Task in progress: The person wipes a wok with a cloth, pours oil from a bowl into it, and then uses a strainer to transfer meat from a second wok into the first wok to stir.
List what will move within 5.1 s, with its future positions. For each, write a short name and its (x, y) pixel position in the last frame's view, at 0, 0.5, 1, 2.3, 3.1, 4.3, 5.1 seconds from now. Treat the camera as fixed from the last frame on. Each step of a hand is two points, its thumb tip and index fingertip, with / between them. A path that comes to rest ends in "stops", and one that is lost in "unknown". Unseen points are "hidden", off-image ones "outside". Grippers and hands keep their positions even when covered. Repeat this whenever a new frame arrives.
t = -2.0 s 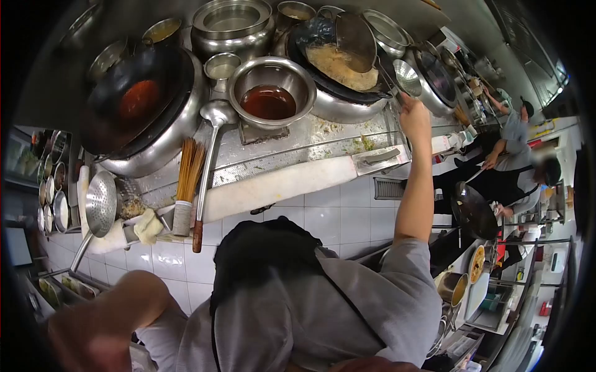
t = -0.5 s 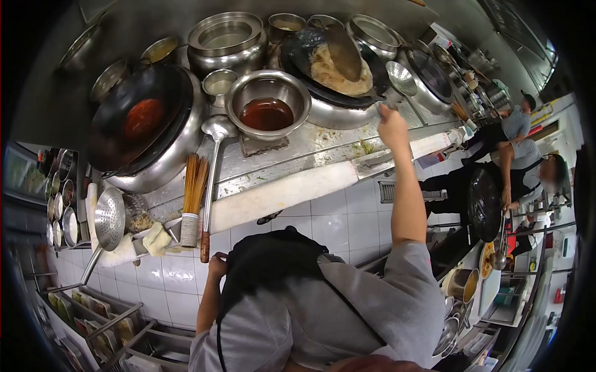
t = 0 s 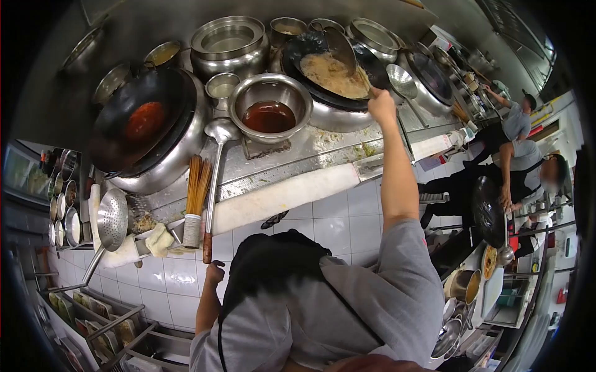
wire mesh strainer: (340, 50) (332, 49) (344, 49) (346, 55) (352, 79) (380, 31) (340, 70)
fried meat pieces: (333, 74) (333, 74) (333, 74) (340, 51) (341, 70) (380, 27) (335, 64)
left hand: (219, 271)/(222, 265) (223, 265)/(223, 261) (225, 259)/(225, 257) (222, 269)/(223, 267) (227, 264)/(226, 263) (233, 269)/(232, 262) (238, 270)/(234, 268)
right hand: (373, 101)/(373, 93) (382, 112)/(381, 100) (388, 108)/(387, 99) (357, 101)/(356, 98) (377, 114)/(378, 113) (399, 102)/(399, 102) (360, 137)/(358, 135)

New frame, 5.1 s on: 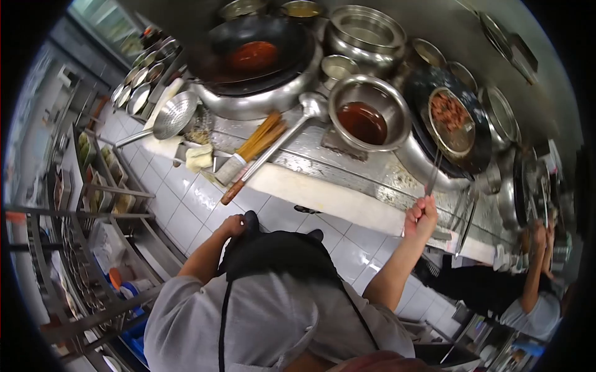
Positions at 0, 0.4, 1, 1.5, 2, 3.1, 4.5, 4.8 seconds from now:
wire mesh strainer: (451, 122) (454, 124) (448, 123) (447, 122) (447, 122) (272, 17) hidden (419, 40)
fried meat pieces: (449, 112) (450, 113) (442, 113) (443, 112) (442, 111) hidden (246, 58) (246, 58)
left hand: (246, 228)/(244, 224) (227, 212)/(227, 212) (206, 184)/(209, 186) (206, 197)/(207, 197) (207, 204)/(207, 204) (200, 229)/(199, 229) (211, 221)/(209, 227) (222, 223)/(218, 231)
right hand: (428, 197)/(428, 193) (422, 186)/(421, 179) (409, 179)/(407, 173) (412, 183)/(410, 177) (412, 183)/(410, 177) (259, 91)/(268, 82) (431, 59)/(437, 58) (435, 65)/(438, 64)

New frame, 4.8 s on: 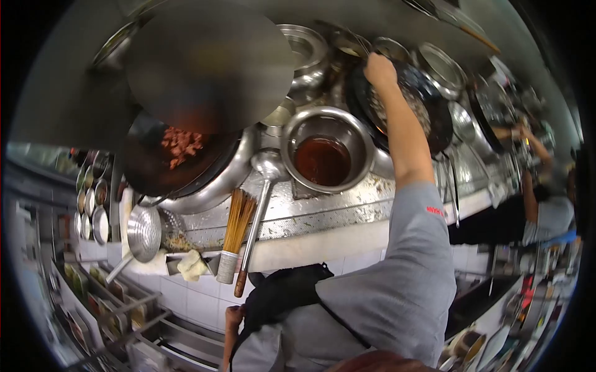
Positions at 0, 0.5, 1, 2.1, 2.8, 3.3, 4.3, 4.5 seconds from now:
wire mesh strainer: (339, 39) (341, 82) (320, 124) stops
long steel ladle with wooden grip: (258, 213) (258, 213) (258, 213) (265, 217) (201, 222) (174, 188) (182, 189) (191, 189)
pale yellow cloth: (192, 265) (192, 265) (192, 265) (193, 262) (126, 278) (119, 272) (161, 224) (165, 222)
black wok with red sauce: (182, 149) (182, 149) (182, 149) (182, 149) (182, 149) (182, 149) (169, 136) (171, 135)
left hand: (243, 305)/(242, 312) (221, 289)/(219, 291) (203, 302)/(204, 302) (188, 273)/(183, 254) (122, 282)/(117, 273) (116, 277)/(109, 268) (157, 236)/(148, 218) (160, 234)/(153, 217)
right hand: (371, 67)/(373, 63) (374, 211)/(371, 200) (376, 257)/(367, 255) (263, 261)/(253, 260) (210, 286)/(214, 277) (176, 236)/(181, 210) (178, 234)/(179, 206) (186, 223)/(188, 198)

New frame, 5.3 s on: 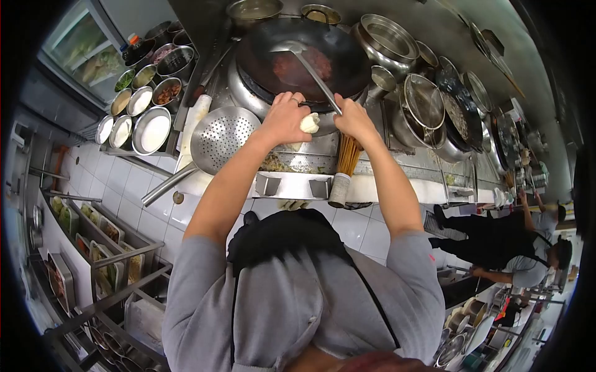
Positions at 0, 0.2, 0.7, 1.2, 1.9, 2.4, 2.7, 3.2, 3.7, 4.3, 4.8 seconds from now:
long steel ladle with wooden grip: (322, 86) (325, 88) (344, 96) (325, 84) (342, 103) (350, 102) (339, 94) (338, 110) (339, 109) (338, 110) (344, 126)
pale yellow cloth: (310, 123) (306, 129) (311, 122) (306, 130) (303, 128) (303, 127) (304, 127) (303, 127) (304, 127) (280, 129) (297, 102)
left hand: (306, 134)/(305, 117) (305, 138)/(304, 118) (307, 134)/(305, 116) (303, 139)/(302, 120) (300, 139)/(299, 117) (300, 138)/(299, 116) (301, 138)/(299, 116) (301, 138)/(300, 116) (300, 137)/(298, 118) (284, 117)/(284, 117) (294, 88)/(298, 91)
right hand: (341, 117)/(342, 102) (344, 125)/(348, 109) (361, 136)/(364, 114) (338, 116)/(341, 100) (360, 141)/(360, 117) (365, 137)/(366, 115) (347, 119)/(349, 100) (349, 136)/(352, 112) (354, 140)/(357, 120) (345, 134)/(349, 114) (375, 173)/(371, 144)

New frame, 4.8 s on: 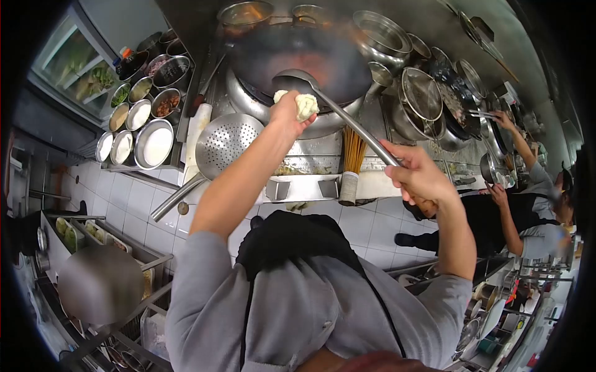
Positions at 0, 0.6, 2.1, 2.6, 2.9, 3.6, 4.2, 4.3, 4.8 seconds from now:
long steel ladle with wooden grip: (354, 126) (360, 93) (337, 92) (337, 124) (346, 125) (356, 93) (328, 97) (326, 89) (333, 106)
pale yellow cloth: (302, 105) (299, 115) (283, 129) (301, 103) (307, 105) (304, 113) (303, 129) (304, 146) (275, 158)
black wok with red sauce: (301, 63) (305, 69) (294, 63) (288, 68) (291, 69) (304, 70) (299, 63) stops
fried meat pieces: (302, 71) (303, 75) (296, 69) (269, 78) (275, 79) (305, 83) (303, 72) stops
left hand: (298, 91)/(302, 94) (298, 105)/(302, 105) (272, 110)/(284, 117) (298, 91)/(300, 95) (298, 95)/(299, 97) (301, 103)/(305, 103) (304, 111)/(308, 117) (310, 130)/(313, 131) (275, 140)/(281, 144)
right hand: (387, 171)/(381, 142) (369, 138)/(375, 109) (354, 132)/(357, 113) (366, 166)/(364, 139) (379, 165)/(371, 136) (370, 135)/(375, 107) (347, 128)/(347, 107) (346, 122)/(346, 100) (350, 139)/(350, 119)

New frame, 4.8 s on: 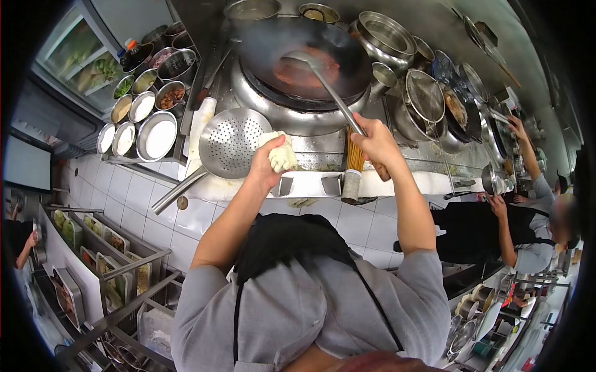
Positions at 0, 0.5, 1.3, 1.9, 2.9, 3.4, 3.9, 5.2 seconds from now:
long steel ladle with wooden grip: (340, 103) (348, 119) (368, 90) (340, 96) (348, 95) (336, 105) (361, 102) (373, 95)
pale yellow cloth: (280, 153) (306, 100) (314, 109) (304, 106) (251, 165) (256, 162) (307, 106) (311, 118)
black wok with red sauce: (305, 60) (305, 57) (310, 65) (306, 59) (306, 55) (306, 55) (305, 59) (316, 68)
left hand: (281, 135)/(287, 139) (303, 86)/(310, 92) (309, 98)/(314, 99) (301, 93)/(306, 99) (249, 152)/(254, 148) (256, 148)/(260, 144) (298, 88)/(309, 97) (308, 109)/(310, 108)
right hand: (355, 137)/(356, 118) (365, 156)/(365, 132) (380, 130)/(383, 109) (353, 131)/(356, 114) (355, 120)/(358, 103) (349, 122)/(344, 100) (369, 140)/(375, 122) (388, 135)/(390, 112)

